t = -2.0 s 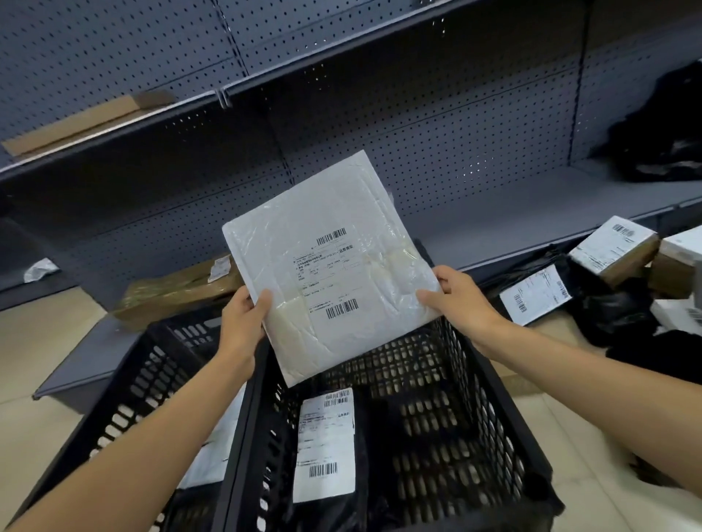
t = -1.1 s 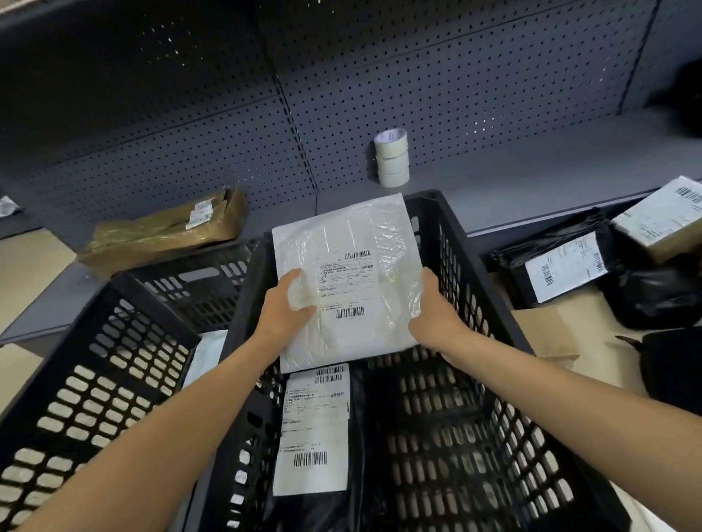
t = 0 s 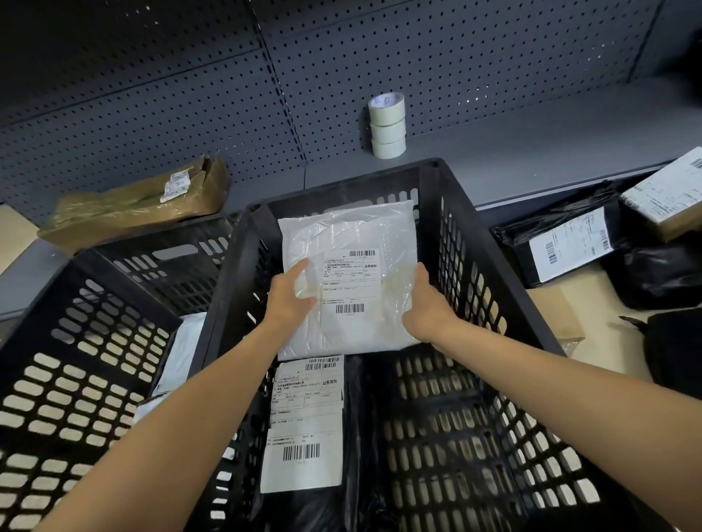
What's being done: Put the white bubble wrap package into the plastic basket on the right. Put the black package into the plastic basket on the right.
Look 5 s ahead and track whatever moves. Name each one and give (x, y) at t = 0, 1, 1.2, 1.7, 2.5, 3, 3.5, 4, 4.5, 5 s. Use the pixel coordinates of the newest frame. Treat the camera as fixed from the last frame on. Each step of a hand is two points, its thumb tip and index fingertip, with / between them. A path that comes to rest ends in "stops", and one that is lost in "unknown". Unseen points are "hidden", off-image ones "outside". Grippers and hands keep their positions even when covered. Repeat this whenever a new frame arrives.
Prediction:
white bubble wrap package: (350, 279) (364, 309) (366, 312) (368, 314) (371, 318) (406, 340) stops
black package with white label: (676, 351) (676, 351) (676, 351) (676, 351) (676, 351) (676, 351) (676, 351) (676, 351) (676, 372) (668, 368)
left hand: (311, 298)/(302, 260) (323, 328)/(322, 294) (328, 330)/(325, 296) (315, 350)/(339, 305) (331, 344)/(338, 335) (341, 289)/(351, 298) (499, 192)/(515, 196) outside outside outside/(692, 402)
right hand: (407, 314)/(418, 264) (423, 336)/(410, 301) (428, 345)/(416, 302) (408, 371)/(386, 316) (409, 363)/(397, 339) (381, 323)/(375, 321) (598, 232)/(564, 229) outside outside outside

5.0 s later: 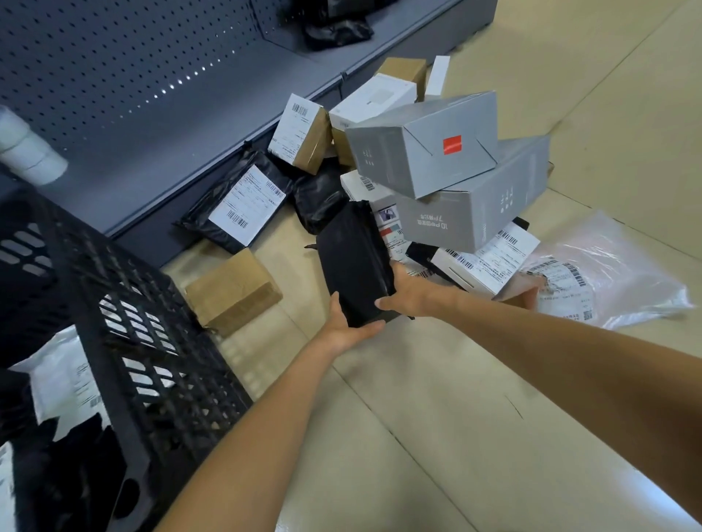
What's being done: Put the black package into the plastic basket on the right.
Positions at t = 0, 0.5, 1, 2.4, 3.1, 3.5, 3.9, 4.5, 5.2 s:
black package with white label: (358, 263) (340, 258) (299, 271) (4, 333) outside outside outside outside outside
left hand: (382, 323)/(336, 292) (334, 313)/(308, 263) (303, 254)/(264, 223) outside outside outside outside outside outside
right hand: (374, 302)/(391, 265) (350, 264)/(365, 262) (324, 202)/(333, 213) outside outside outside outside outside outside

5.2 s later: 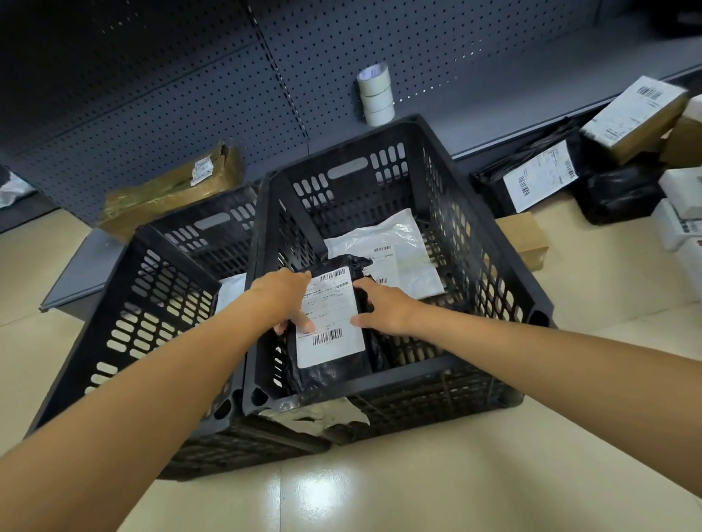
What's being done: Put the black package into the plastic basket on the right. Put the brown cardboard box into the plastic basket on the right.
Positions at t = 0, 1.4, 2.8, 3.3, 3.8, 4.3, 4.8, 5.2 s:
small brown cardboard box: (523, 240) (523, 240) (562, 224) (591, 184) (589, 138) (499, 129) (438, 139) (402, 149)
left hand: (310, 331)/(308, 274) (532, 239)/(538, 197) (528, 252)/(540, 202) (578, 128)/(553, 116) (552, 80)/(509, 89) (453, 98)/(418, 91) (372, 104)/(355, 122) (354, 137)/(356, 147)
right hand: (352, 317)/(353, 282) (603, 262)/(599, 238) (579, 222)/(588, 216) (652, 152)/(626, 162) (635, 137)/(642, 114) (540, 156)/(567, 73) (477, 175)/(500, 79) (439, 189)/(464, 94)

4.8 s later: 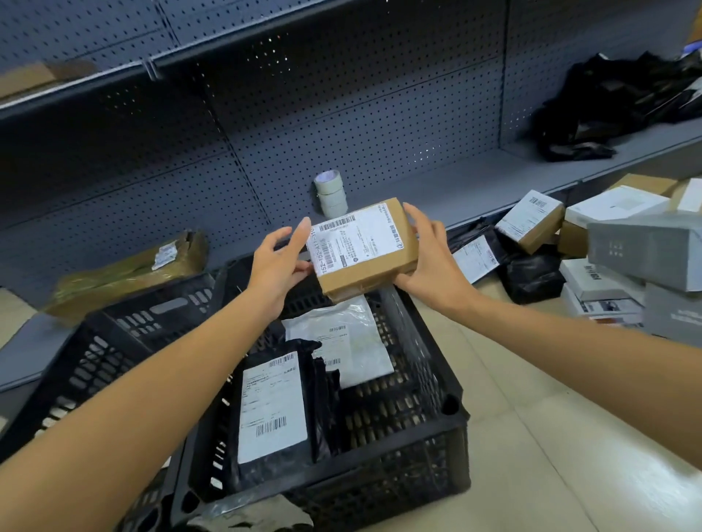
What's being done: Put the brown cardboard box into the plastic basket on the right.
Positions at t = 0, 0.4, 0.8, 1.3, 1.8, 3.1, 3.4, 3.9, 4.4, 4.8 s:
small brown cardboard box: (362, 248) (332, 255) (312, 257) (286, 306) (320, 320) (368, 429) (367, 433) (368, 436) (366, 423) (366, 423)
left hand: (307, 221)/(298, 230) (293, 246)/(298, 250) (286, 256)/(279, 237) (260, 270)/(270, 276) (292, 286)/(301, 293) (364, 421)/(365, 401) (359, 428)/(364, 403) (351, 423)/(351, 399) (342, 371)/(340, 356) (343, 316)/(343, 302)
right hand: (397, 275)/(405, 206) (366, 286)/(379, 215) (340, 306)/(360, 229) (336, 275)/(323, 276) (328, 263)/(321, 272) (378, 400)/(376, 388) (384, 403)/(378, 391) (376, 397)/(374, 388) (366, 375)/(365, 369) (368, 316)/(367, 315)

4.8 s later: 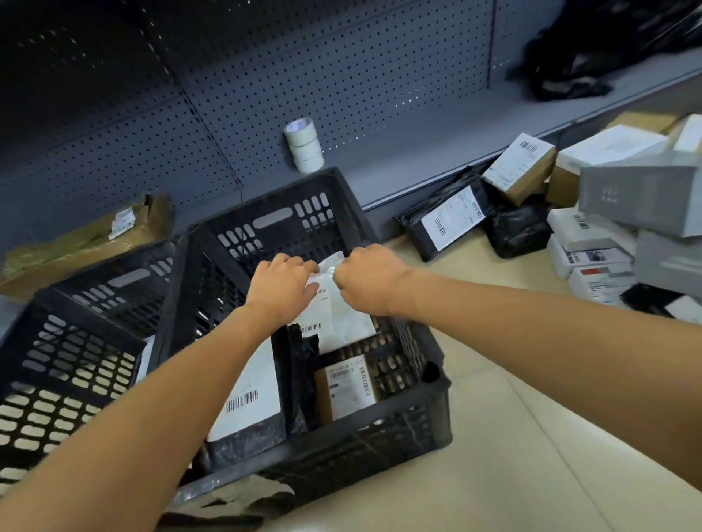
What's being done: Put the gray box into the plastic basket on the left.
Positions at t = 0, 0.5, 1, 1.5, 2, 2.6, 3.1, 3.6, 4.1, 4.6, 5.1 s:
gray box with red logo: (643, 194) (643, 194) (643, 194) (661, 197) (615, 164) (417, 139) (388, 124) (355, 162) (371, 156) (351, 164) (274, 175)
left hand: (316, 280)/(316, 265) (403, 209)/(402, 197) (577, 210)/(559, 176) outside/(689, 146) (669, 134)/(675, 135) (433, 177)/(376, 113) (380, 206)/(332, 147) (371, 234)/(321, 181) (357, 219)/(311, 151) (326, 236)/(287, 171) (244, 248)/(202, 196)
right hand: (342, 280)/(341, 278) (480, 220)/(460, 218) (680, 132)/(671, 116) outside outside (514, 170)/(509, 126) (443, 149)/(437, 135) (428, 174)/(395, 181) (429, 162)/(406, 154) (410, 171)/(389, 160) (319, 179)/(301, 168)

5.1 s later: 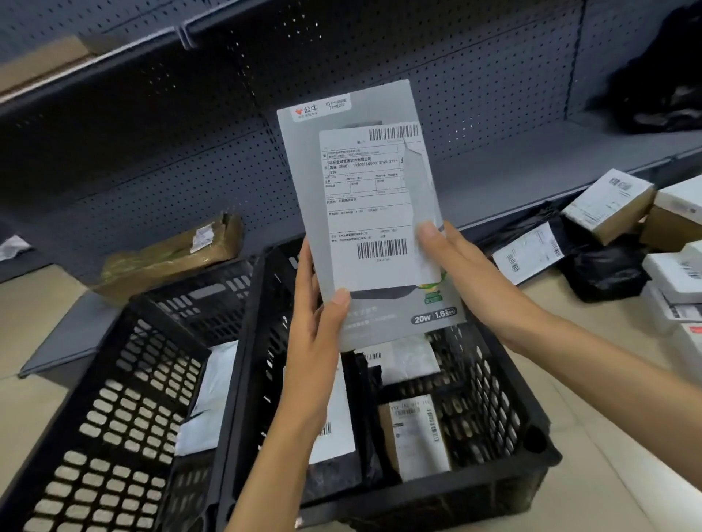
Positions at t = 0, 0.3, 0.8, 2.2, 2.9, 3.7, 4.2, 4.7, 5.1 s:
gray box with red logo: (370, 214) (220, 251) (92, 348) (166, 475) (166, 480) (171, 487) (171, 487) hidden hidden
left hand: (347, 289)/(309, 236) (227, 316)/(189, 275) (87, 387)/(77, 362) (142, 528)/(151, 501) (163, 477)/(162, 472) (148, 381)/(156, 385) (311, 271)/(311, 270) (492, 235)/(476, 246) (528, 242)/(535, 238)
right hand: (425, 225)/(405, 212) (283, 248)/(276, 237) (143, 336)/(174, 318) (173, 486)/(199, 461) (193, 500)/(201, 485) (248, 352)/(236, 339) (427, 275)/(414, 260) (585, 249)/(571, 237) (662, 263)/(646, 250)

